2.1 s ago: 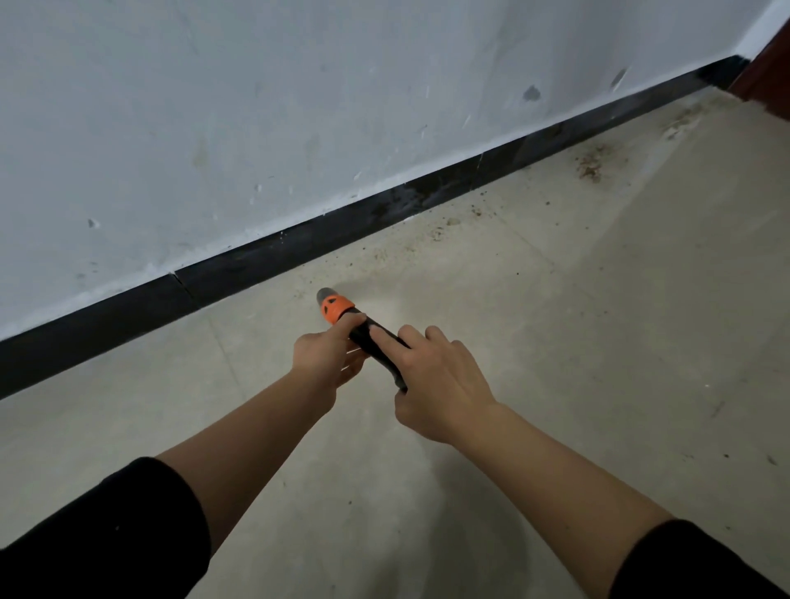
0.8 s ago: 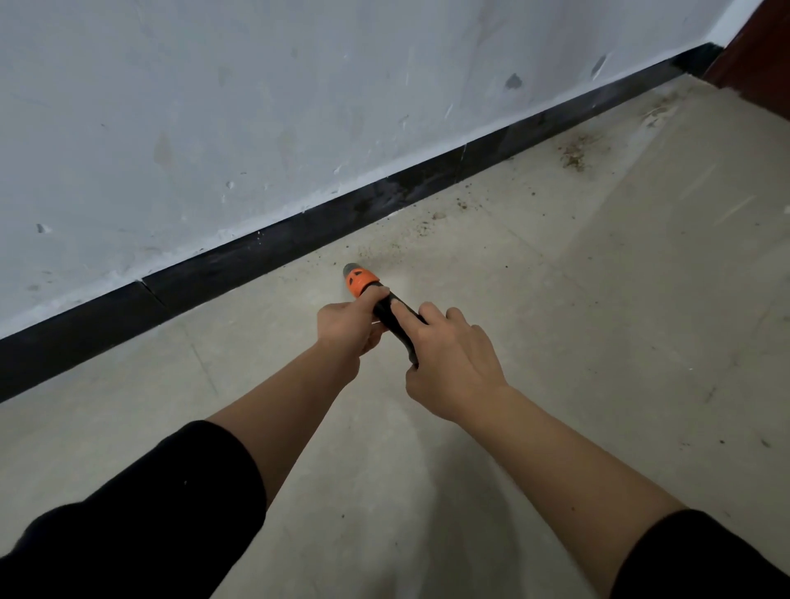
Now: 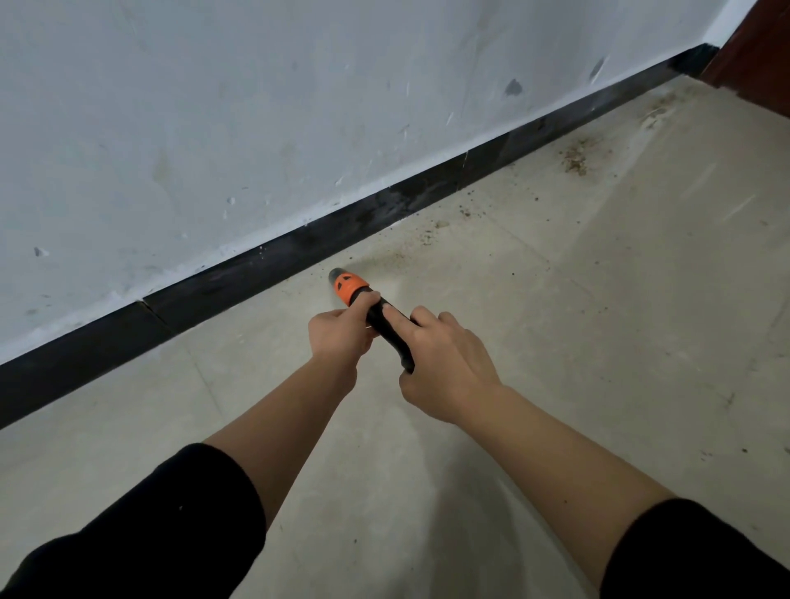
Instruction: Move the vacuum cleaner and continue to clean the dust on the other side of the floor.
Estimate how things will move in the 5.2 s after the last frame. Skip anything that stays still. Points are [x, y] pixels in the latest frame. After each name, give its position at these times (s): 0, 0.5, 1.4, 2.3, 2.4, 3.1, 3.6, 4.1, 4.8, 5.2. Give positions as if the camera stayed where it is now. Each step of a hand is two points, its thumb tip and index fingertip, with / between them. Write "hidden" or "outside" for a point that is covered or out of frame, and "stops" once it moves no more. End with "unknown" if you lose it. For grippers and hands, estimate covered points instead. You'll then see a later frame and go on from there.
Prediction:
vacuum cleaner hose with black handle and orange nozzle: [375, 315] [330, 331] [346, 312] [390, 309] [397, 310] [461, 323] [492, 345] [483, 369] [558, 304] [623, 307]
left hand: [376, 293]/[374, 316] [328, 309]/[329, 329] [346, 290]/[346, 311] [390, 284]/[391, 307] [396, 286]/[397, 309] [462, 301]/[457, 324] [491, 325]/[485, 346] [477, 347]/[477, 368] [559, 288]/[547, 306] [626, 295]/[604, 313]
right hand: [406, 355]/[384, 288] [364, 370]/[337, 304] [375, 355]/[355, 287] [407, 352]/[403, 281] [415, 355]/[409, 283] [488, 369]/[477, 298] [526, 393]/[511, 319] [522, 419]/[500, 341] [595, 347]/[584, 281] [667, 353]/[653, 286]

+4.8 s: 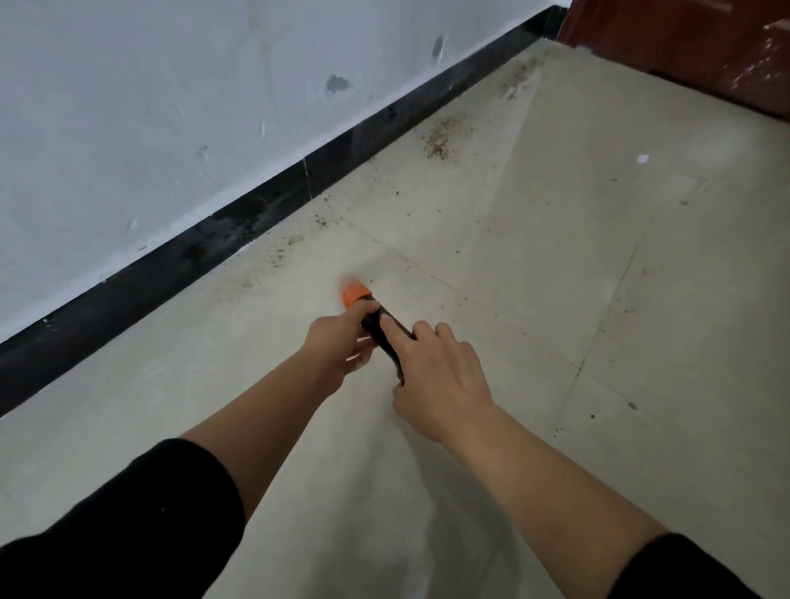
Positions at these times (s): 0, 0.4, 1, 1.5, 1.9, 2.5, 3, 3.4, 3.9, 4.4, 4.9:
vacuum cleaner hose with black handle and orange nozzle: [373, 324] [436, 314] [418, 288] [411, 267] [409, 269] [375, 297] [328, 313] [297, 326] [326, 302] [334, 288] [281, 312]
left hand: [377, 304]/[376, 322] [442, 299]/[433, 317] [422, 276]/[419, 294] [416, 257]/[414, 273] [412, 258]/[412, 272] [374, 286]/[375, 296] [327, 300]/[330, 311] [295, 312]/[301, 323] [326, 287]/[330, 299] [333, 277]/[337, 288] [281, 298]/[282, 308]
right hand: [404, 366]/[384, 298] [470, 359]/[453, 290] [443, 329]/[428, 264] [442, 296]/[419, 236] [439, 300]/[417, 241] [404, 328]/[383, 267] [364, 342]/[334, 284] [335, 354]/[300, 299] [356, 334]/[327, 273] [362, 323]/[336, 260] [316, 346]/[283, 284]

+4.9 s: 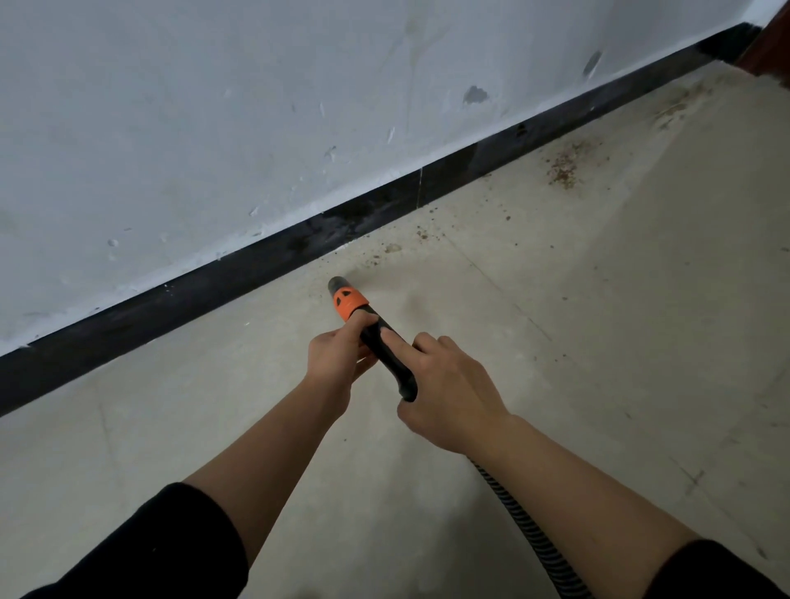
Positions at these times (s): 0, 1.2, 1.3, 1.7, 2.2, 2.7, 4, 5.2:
vacuum cleaner hose with black handle and orange nozzle: [372, 336] [398, 313] [404, 310] [427, 297] [412, 291] [373, 301] [364, 290] [426, 265]
left hand: [373, 318]/[372, 329] [400, 295]/[402, 308] [407, 292]/[408, 304] [431, 280]/[431, 293] [414, 276]/[417, 288] [373, 283]/[375, 296] [366, 274]/[367, 289] [429, 251]/[430, 263]
right hand: [400, 382]/[382, 309] [417, 359]/[410, 288] [423, 355]/[416, 284] [443, 342]/[439, 273] [428, 334]/[421, 266] [394, 340]/[377, 270] [387, 331]/[368, 261] [440, 302]/[437, 236]

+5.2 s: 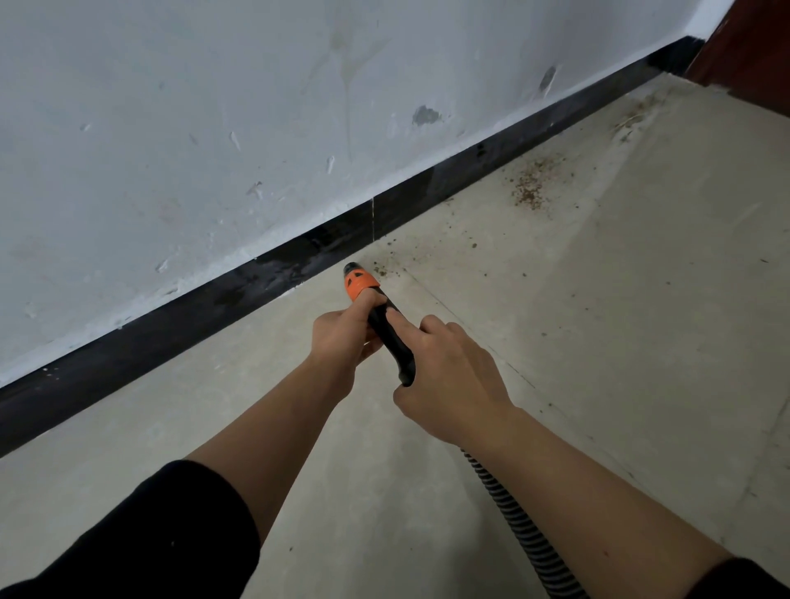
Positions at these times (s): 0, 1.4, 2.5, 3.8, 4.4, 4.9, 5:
vacuum cleaner hose with black handle and orange nozzle: [378, 319] [414, 326] [492, 372] [579, 303] [678, 333] [636, 306] [628, 304]
left hand: [382, 299]/[383, 314] [416, 306]/[414, 322] [491, 350]/[491, 366] [581, 291]/[575, 306] [672, 322]/[661, 340] [637, 293]/[621, 313] [626, 289]/[613, 310]
right hand: [396, 366]/[386, 286] [433, 377]/[425, 299] [525, 435]/[508, 343] [624, 346]/[603, 266] [737, 385]/[715, 296] [680, 359]/[664, 273] [668, 355]/[653, 271]

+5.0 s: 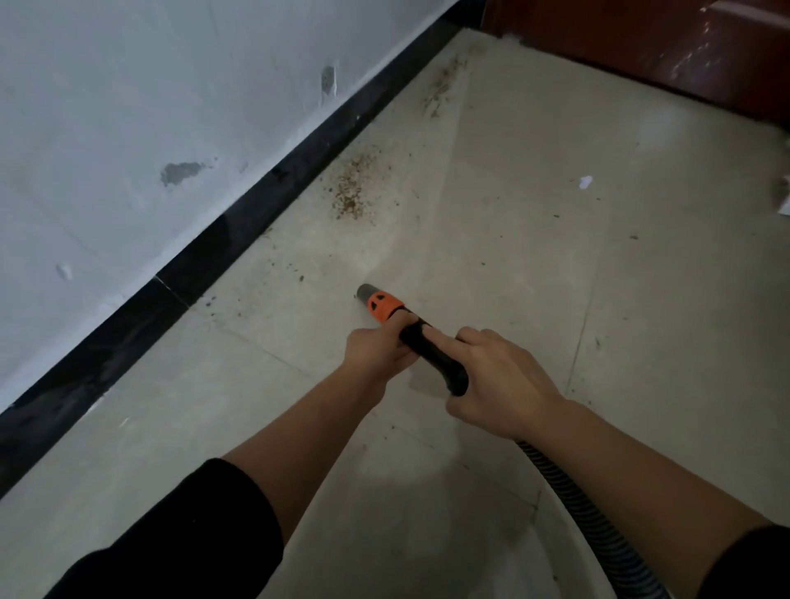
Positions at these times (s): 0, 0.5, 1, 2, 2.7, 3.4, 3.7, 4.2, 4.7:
vacuum cleaner hose with black handle and orange nozzle: [413, 336] [380, 321] [344, 308] [309, 351] [254, 366] [208, 377] [230, 353] [254, 344] [303, 321]
left hand: [414, 317]/[413, 334] [382, 305]/[384, 321] [347, 293]/[352, 307] [311, 336]/[317, 347] [256, 349]/[262, 360] [210, 360]/[215, 370] [235, 335]/[241, 347] [259, 329]/[263, 339] [307, 305]/[311, 317]
right hand: [445, 383]/[419, 308] [414, 361]/[379, 293] [377, 341]/[342, 282] [353, 384]/[308, 323] [298, 396]/[248, 336] [252, 401]/[199, 347] [269, 379]/[225, 320] [293, 373]/[253, 315] [334, 355]/[304, 293]

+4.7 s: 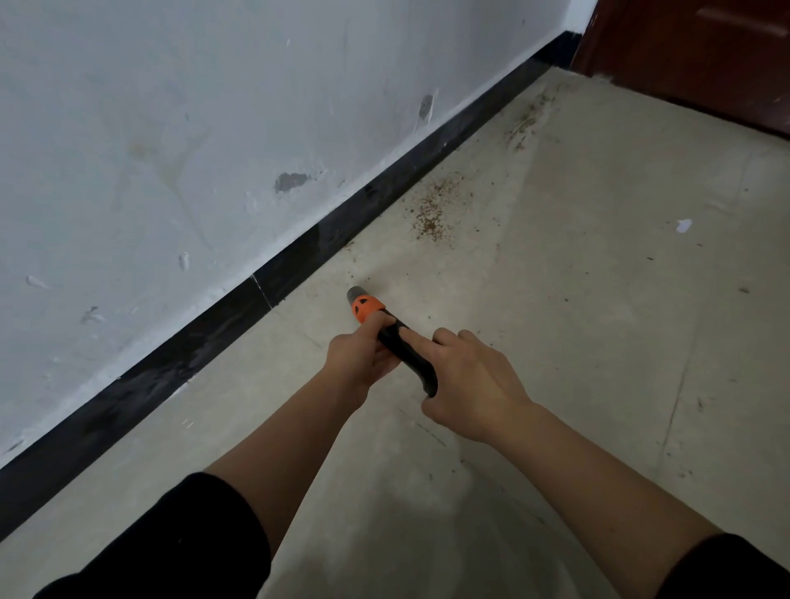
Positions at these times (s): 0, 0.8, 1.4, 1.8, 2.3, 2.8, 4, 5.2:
vacuum cleaner hose with black handle and orange nozzle: [390, 336] [345, 335] [387, 313] [391, 289] [393, 272] [394, 268] [484, 319] [517, 349]
left hand: [395, 320]/[394, 333] [347, 322]/[344, 331] [389, 300]/[388, 312] [391, 276]/[391, 289] [392, 259]/[393, 271] [393, 254]/[393, 265] [482, 302]/[481, 317] [514, 334]/[521, 343]
right hand: [421, 375]/[399, 307] [376, 369]/[353, 306] [417, 349]/[396, 283] [420, 318]/[397, 257] [419, 301]/[398, 241] [419, 298]/[398, 237] [514, 360]/[494, 285] [559, 401]/[531, 328]

